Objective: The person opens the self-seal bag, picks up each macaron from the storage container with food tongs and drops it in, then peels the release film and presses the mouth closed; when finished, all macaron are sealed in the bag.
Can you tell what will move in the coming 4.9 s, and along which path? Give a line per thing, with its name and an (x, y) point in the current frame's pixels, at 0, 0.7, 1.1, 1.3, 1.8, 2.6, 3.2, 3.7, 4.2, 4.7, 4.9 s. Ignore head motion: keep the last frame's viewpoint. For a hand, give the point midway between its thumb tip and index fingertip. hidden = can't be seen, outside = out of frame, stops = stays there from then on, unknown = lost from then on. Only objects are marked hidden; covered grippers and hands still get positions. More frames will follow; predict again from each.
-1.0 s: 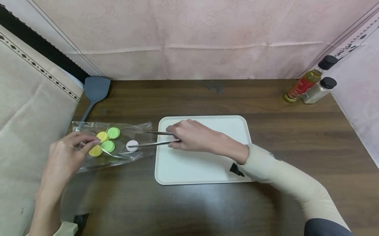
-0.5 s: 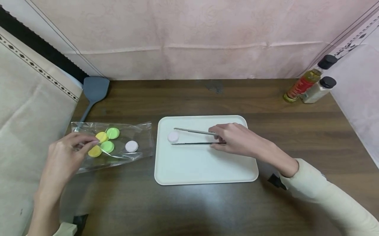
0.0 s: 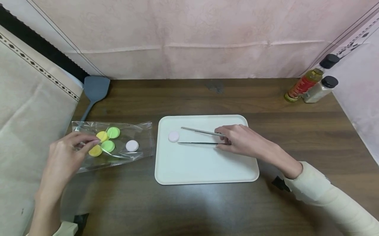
metal food tongs: (210, 138) (201, 143) (196, 144) (188, 147) (169, 148) (154, 137) (152, 133) (150, 134) (167, 138) (207, 141) (222, 142)
pale purple macaron: (174, 137) (173, 136) (168, 137) (159, 141) (141, 143) (126, 132) (128, 129) (126, 132) stops
right hand: (215, 141) (209, 150) (205, 151) (198, 154) (180, 155) (164, 144) (163, 138) (160, 139) (175, 139) (213, 144) (227, 145)

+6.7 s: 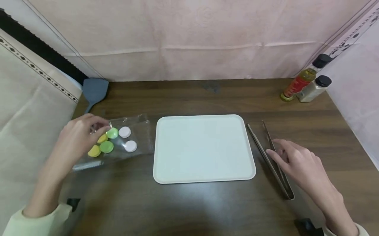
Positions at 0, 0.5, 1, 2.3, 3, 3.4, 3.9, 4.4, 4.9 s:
clear self-seal bag with macarons: (113, 141) (112, 139) (113, 139) (115, 137) (114, 136) (113, 136) (113, 137) (113, 132) (126, 124)
pale purple macaron: (124, 132) (125, 132) (125, 132) (122, 140) (122, 135) (122, 134) (122, 134) (125, 131) (136, 126)
left hand: (108, 129) (125, 110) (133, 120) (112, 110) (109, 112) (108, 112) (109, 112) (99, 109) (95, 104)
right hand: (269, 148) (263, 150) (260, 151) (140, 142) (133, 133) (134, 127) (133, 126) (139, 123) (151, 114)

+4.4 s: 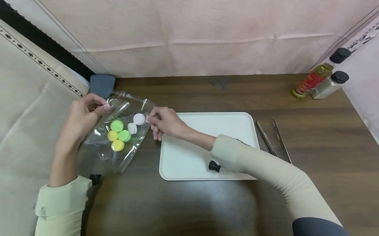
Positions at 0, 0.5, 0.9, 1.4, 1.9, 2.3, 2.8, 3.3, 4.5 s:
clear self-seal bag with macarons: (120, 130) (133, 122) (135, 119) (134, 117) (164, 121) (194, 134) (211, 134) (210, 149) (223, 177)
pale purple macaron: (132, 128) (143, 124) hidden hidden hidden hidden hidden hidden hidden
left hand: (106, 106) (101, 102) (96, 100) (90, 100) (119, 109) (151, 125) (171, 127) (165, 143) (189, 162)
right hand: (146, 121) (158, 111) (162, 109) (170, 106) (203, 106) (235, 123) (253, 120) (256, 139) (266, 169)

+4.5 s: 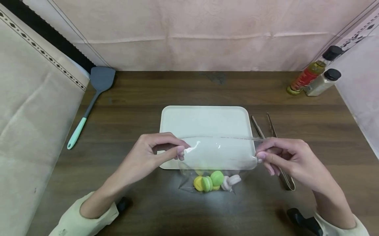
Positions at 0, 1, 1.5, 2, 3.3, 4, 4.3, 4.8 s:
clear self-seal bag with macarons: (216, 165) (216, 162) (209, 162) (205, 164) (206, 166) (206, 165) (207, 165) (208, 162)
left hand: (185, 150) (192, 137) (191, 137) (188, 134) (186, 139) stops
right hand: (257, 158) (256, 152) (207, 140) (189, 132) (189, 133) (185, 134) (188, 133) (204, 122)

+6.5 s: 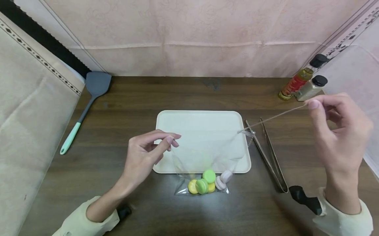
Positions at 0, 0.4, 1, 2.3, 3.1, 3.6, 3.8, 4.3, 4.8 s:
thin clear release film strip: (275, 117) (290, 114) (306, 132) hidden hidden hidden hidden hidden hidden
right hand: (310, 103) (335, 96) (326, 101) (248, 119) (245, 119) (240, 124) (230, 133) (228, 135) (233, 134)

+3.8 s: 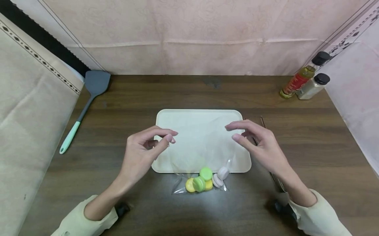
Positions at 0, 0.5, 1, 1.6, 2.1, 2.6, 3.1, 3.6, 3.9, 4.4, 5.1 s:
left hand: (173, 137) (176, 141) (174, 141) (174, 139) (171, 143) (169, 146) (177, 144) (176, 138) (174, 134) (175, 135) (182, 144)
right hand: (229, 133) (227, 135) (232, 134) (236, 135) (242, 143) (242, 146) (246, 148) (248, 148) (217, 135) (188, 146) (186, 148)

